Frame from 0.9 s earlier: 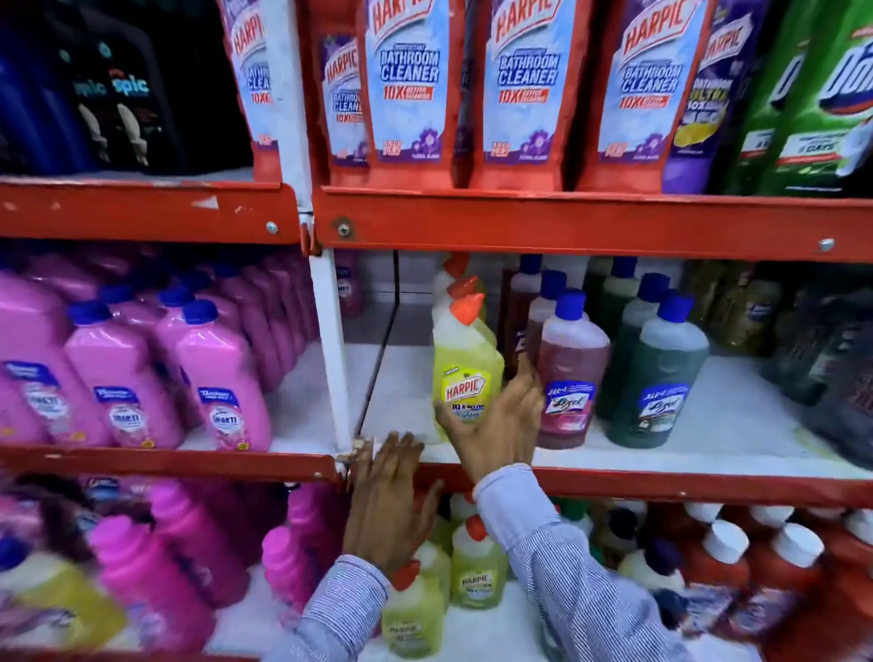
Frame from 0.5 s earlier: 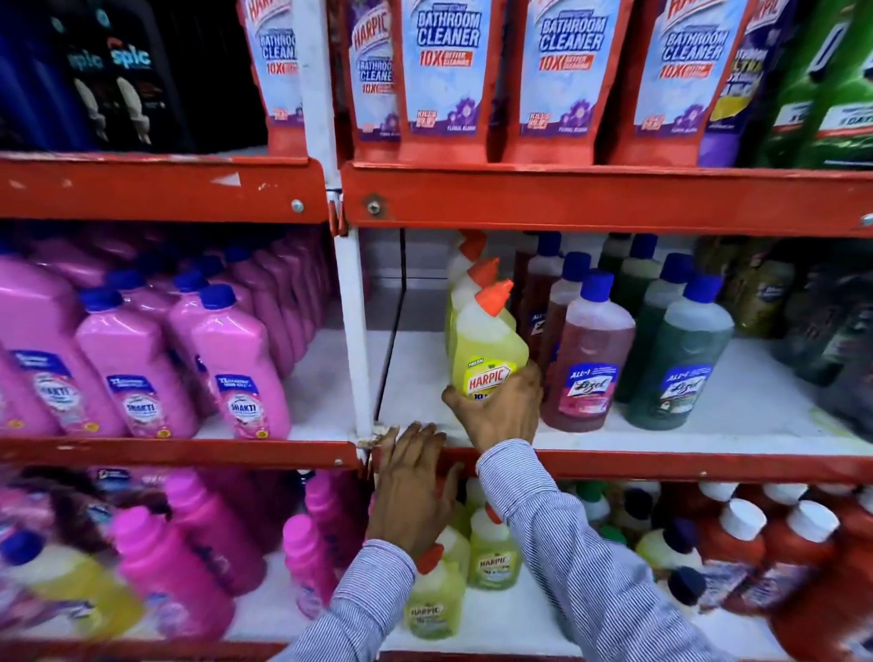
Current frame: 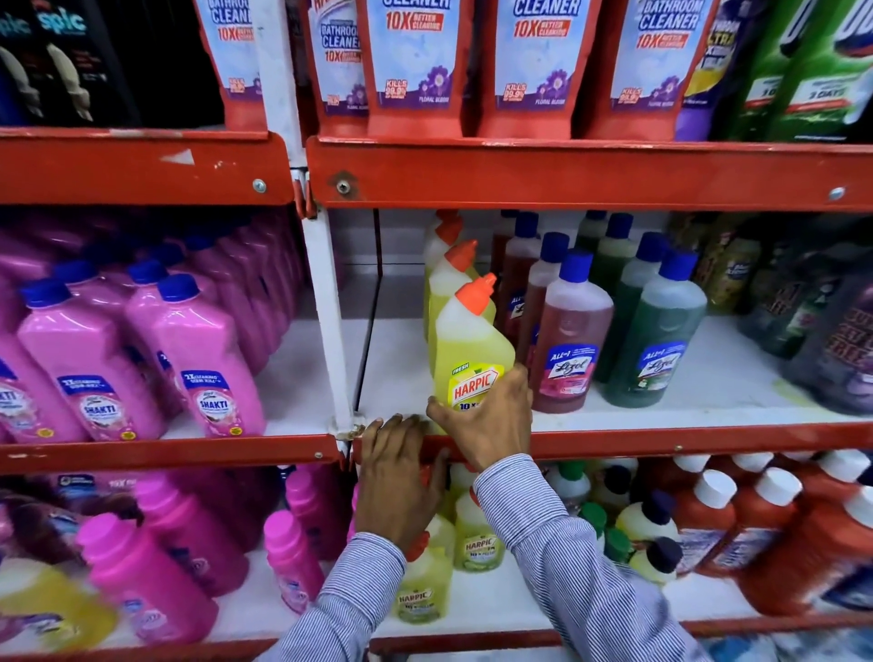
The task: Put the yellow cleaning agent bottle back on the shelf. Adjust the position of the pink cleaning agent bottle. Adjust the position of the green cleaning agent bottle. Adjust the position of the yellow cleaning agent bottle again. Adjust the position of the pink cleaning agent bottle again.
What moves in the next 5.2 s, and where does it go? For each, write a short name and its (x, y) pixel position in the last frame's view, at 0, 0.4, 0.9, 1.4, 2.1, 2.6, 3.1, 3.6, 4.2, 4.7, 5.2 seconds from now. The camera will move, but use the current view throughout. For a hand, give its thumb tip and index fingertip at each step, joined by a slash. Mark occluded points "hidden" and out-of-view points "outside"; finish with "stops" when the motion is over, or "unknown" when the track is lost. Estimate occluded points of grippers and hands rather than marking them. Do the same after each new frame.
yellow Harpic bottle: (472, 359) (472, 364) (472, 364) (472, 364) (472, 364) (472, 364) (470, 363) (474, 364) (499, 362) stops
pink Lizol bottle: (569, 337) (569, 337) (577, 347) (584, 355) (584, 355) (584, 355) (584, 355) (584, 355) (588, 354) (579, 356) (575, 355)
green Lizol bottle: (656, 334) (656, 334) (656, 334) (656, 334) (670, 350) (677, 354) (677, 354) (677, 354) (677, 354) (677, 354) (667, 354)
left hand: (440, 455)/(423, 431) (445, 451)/(432, 430) (448, 454)/(429, 438) (450, 454)/(429, 440) (451, 454)/(427, 442) (449, 453)/(430, 438) (449, 428)/(444, 401) (458, 434)/(442, 396) (581, 421)/(557, 394) (579, 418)/(546, 399) (676, 413)/(638, 384)
right hand: (427, 402)/(497, 376) (534, 381)/(610, 369) (534, 395)/(593, 391) (601, 387)/(643, 378) (624, 388)/(690, 382) (665, 378)/(732, 366) (498, 430)/(500, 389) (502, 439)/(501, 392) (611, 435)/(607, 379) (604, 432)/(599, 387) (690, 420)/(696, 375)

